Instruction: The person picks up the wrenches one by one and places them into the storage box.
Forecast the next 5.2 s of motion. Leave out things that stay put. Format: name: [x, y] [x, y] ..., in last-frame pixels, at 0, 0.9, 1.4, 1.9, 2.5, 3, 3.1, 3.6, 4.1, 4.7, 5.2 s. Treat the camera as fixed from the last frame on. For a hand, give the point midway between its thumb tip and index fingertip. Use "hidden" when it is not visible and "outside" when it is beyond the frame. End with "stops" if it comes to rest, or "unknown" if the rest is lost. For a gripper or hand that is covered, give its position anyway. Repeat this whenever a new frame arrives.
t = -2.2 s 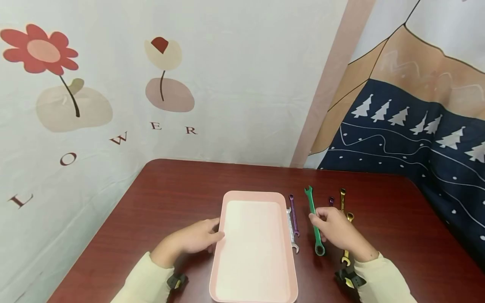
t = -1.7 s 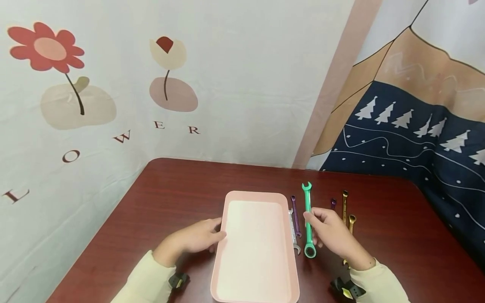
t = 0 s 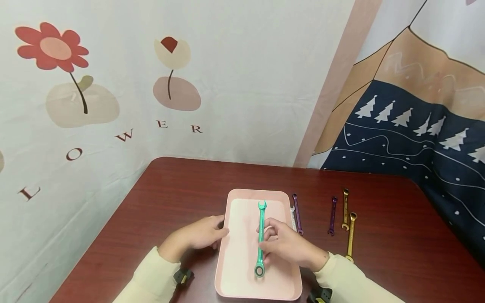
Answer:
green ratchet wrench: [261, 239] [249, 245] [248, 246] [248, 246] [244, 245] [235, 245] [232, 245] stops
right hand: [251, 240] [242, 250] [242, 251] [242, 250] [239, 248] [232, 243] [231, 245] [234, 251] [254, 234] [286, 216] [290, 217]

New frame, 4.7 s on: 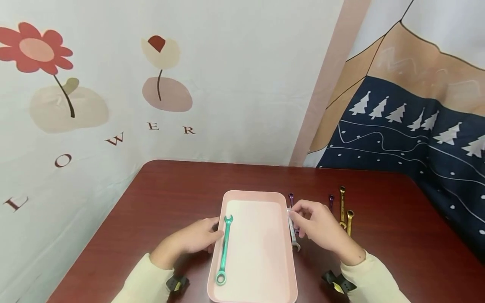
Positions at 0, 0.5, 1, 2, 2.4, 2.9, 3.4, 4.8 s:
silver open-end wrench: [292, 230] [292, 230] [292, 225] [296, 224] [298, 226] [298, 227] [300, 227] [306, 229]
long purple ratchet wrench: [293, 204] [293, 204] [293, 204] [299, 211] stops
right hand: [283, 217] [287, 218] [287, 229] [294, 235] [295, 237] [295, 238] [298, 239] [302, 238]

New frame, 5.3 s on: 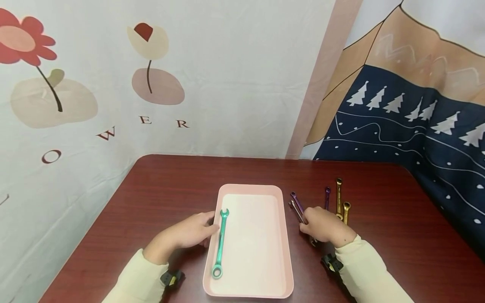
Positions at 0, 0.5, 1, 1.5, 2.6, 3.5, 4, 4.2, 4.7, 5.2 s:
silver open-end wrench: [302, 223] [301, 220] [298, 212] [293, 205] [281, 207] [274, 218] [263, 232] [259, 235] [252, 240] [245, 244]
right hand: [299, 231] [298, 227] [292, 218] [286, 215] [270, 213] [261, 219] [252, 231] [248, 235] [243, 244] [236, 247]

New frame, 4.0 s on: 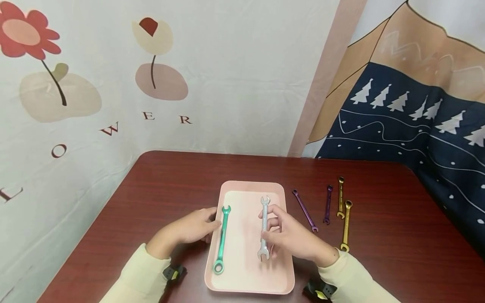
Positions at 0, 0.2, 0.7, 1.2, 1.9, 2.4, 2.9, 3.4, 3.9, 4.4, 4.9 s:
silver open-end wrench: [264, 228] [260, 231] [253, 236] [246, 240] [241, 241] [237, 241] [232, 242] stops
right hand: [253, 228] [249, 231] [244, 240] [237, 242] [234, 244] [230, 245] [227, 242] [231, 244] [251, 221] [281, 204] [294, 206]

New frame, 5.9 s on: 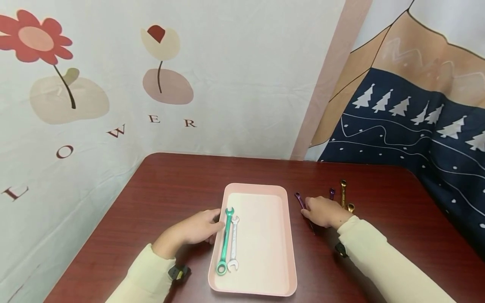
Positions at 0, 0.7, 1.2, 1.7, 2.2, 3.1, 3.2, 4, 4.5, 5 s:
long purple ratchet wrench: [306, 213] [305, 214] [308, 213] [303, 207] [290, 204] [261, 224] [259, 228] [248, 243] [246, 243] [241, 243]
right hand: [298, 213] [298, 216] [298, 212] [295, 205] [281, 203] [250, 219] [248, 223] [238, 241] stops

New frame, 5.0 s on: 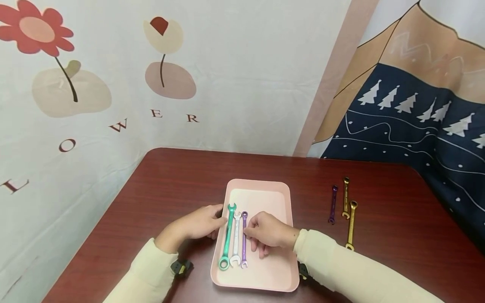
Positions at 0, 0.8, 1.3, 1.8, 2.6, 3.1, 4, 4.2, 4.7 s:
right hand: [240, 238] [252, 226] [272, 213] [287, 205] [303, 205] [309, 205] [323, 204] [326, 205] [330, 204]

